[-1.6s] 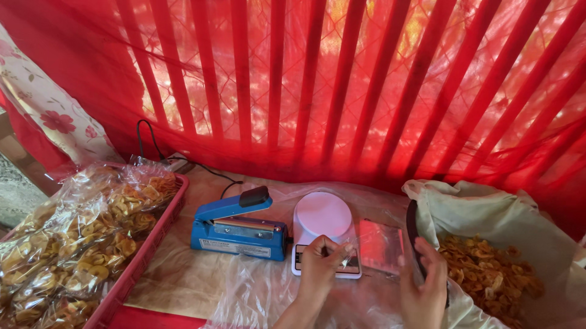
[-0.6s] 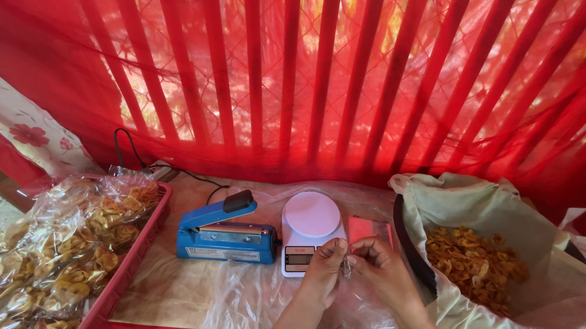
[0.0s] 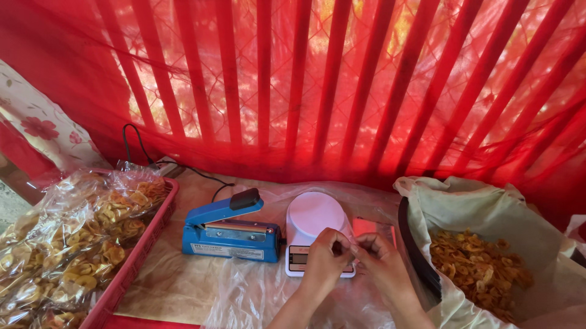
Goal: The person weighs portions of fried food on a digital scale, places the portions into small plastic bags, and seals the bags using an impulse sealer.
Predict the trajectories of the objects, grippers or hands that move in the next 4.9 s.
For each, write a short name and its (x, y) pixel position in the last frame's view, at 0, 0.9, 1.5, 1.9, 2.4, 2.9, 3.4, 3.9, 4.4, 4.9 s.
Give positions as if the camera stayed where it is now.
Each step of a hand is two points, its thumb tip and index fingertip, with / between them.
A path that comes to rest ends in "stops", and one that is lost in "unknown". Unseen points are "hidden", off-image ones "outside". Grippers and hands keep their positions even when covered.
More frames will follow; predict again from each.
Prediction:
small clear plastic bag: (353, 251) (365, 228) (363, 214) (369, 219) (369, 218) (368, 234) (362, 234) (373, 236) (368, 237) (366, 237)
yellow fried chip: hidden hidden hidden hidden hidden hidden (452, 232) (382, 233) hidden hidden
left hand: (352, 249)/(346, 245) (345, 239)/(356, 223) (344, 220)/(357, 213) (353, 224)/(361, 214) (363, 230)/(367, 217) (354, 228)/(363, 220) (351, 234)/(356, 233) (360, 228)/(371, 221) (360, 232)/(367, 230) (351, 236)/(355, 233)
right hand: (356, 246)/(356, 241) (388, 244)/(380, 233) (476, 240)/(471, 237) (459, 215)/(453, 210) (379, 225)/(372, 208) (445, 203)/(438, 196) (463, 233)/(460, 230) (396, 235)/(391, 230) (421, 218)/(414, 211) (473, 246)/(471, 231)

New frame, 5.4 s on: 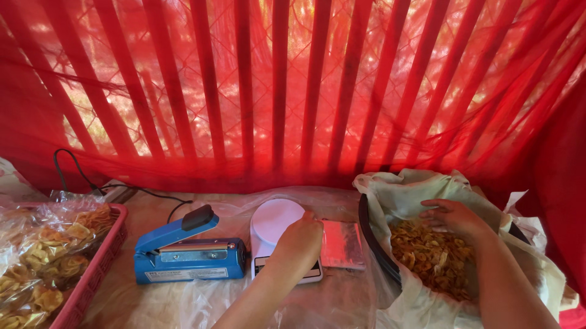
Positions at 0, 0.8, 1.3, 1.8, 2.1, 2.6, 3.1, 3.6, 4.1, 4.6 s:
small clear plastic bag: (327, 235) (334, 238) (329, 238) (338, 241) (345, 241) (351, 227) (351, 229) (348, 234) stops
yellow fried chip: hidden hidden (363, 213) (338, 240) (343, 246) (346, 230) (345, 234) (344, 237) (348, 240) hidden
left hand: (315, 237)/(316, 234) (317, 239)/(328, 235) (321, 222)/(327, 213) (328, 229)/(332, 223) (336, 244)/(344, 243) (337, 233)/(345, 224) (337, 236)/(342, 227) (330, 234)/(346, 224) (337, 234)/(353, 226) (338, 238)/(347, 228)
right hand: (432, 214)/(424, 207) (409, 222)/(409, 220) (371, 214)/(367, 212) (341, 242)/(341, 235) (355, 249)/(351, 244) (415, 200)/(408, 194) (426, 222)/(427, 220) (422, 222)/(421, 220) (427, 222)/(430, 218) (370, 228)/(367, 221)

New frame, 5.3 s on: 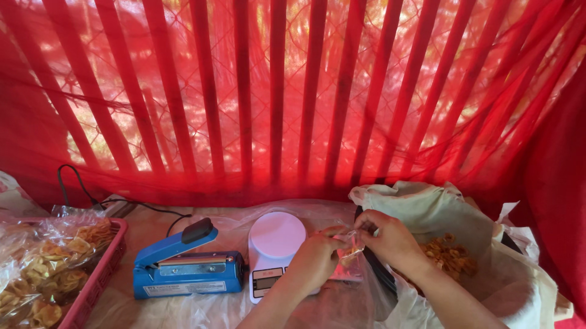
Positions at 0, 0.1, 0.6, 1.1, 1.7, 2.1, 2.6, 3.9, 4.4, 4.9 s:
small clear plastic bag: (351, 248) (351, 244) (344, 245) (342, 246) (349, 254) (347, 254) (347, 254) (357, 258) (345, 250) (347, 252)
left hand: (333, 255)/(350, 245) (337, 251)/(351, 240) (336, 247)/(342, 227) (329, 248)/(339, 227) (344, 261)/(354, 239) (341, 258)/(351, 235) (340, 259)/(349, 236) (354, 260)/(361, 241) (340, 252)/(349, 229) (341, 258)/(349, 232)
right hand: (357, 235)/(357, 230) (367, 226)/(365, 220) (422, 271)/(417, 252) (425, 251)/(416, 242) (393, 237)/(389, 234) (402, 228)/(395, 221) (438, 241)/(422, 231) (385, 235)/(380, 227) (450, 231)/(448, 228) (455, 240)/(448, 236)

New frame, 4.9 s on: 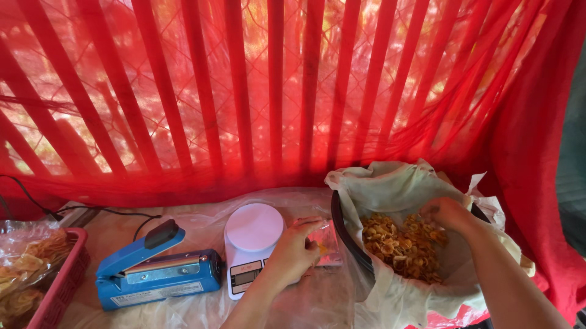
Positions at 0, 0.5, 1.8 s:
right hand: (428, 218)/(422, 215) (446, 233)/(444, 234) (421, 235)/(423, 230)

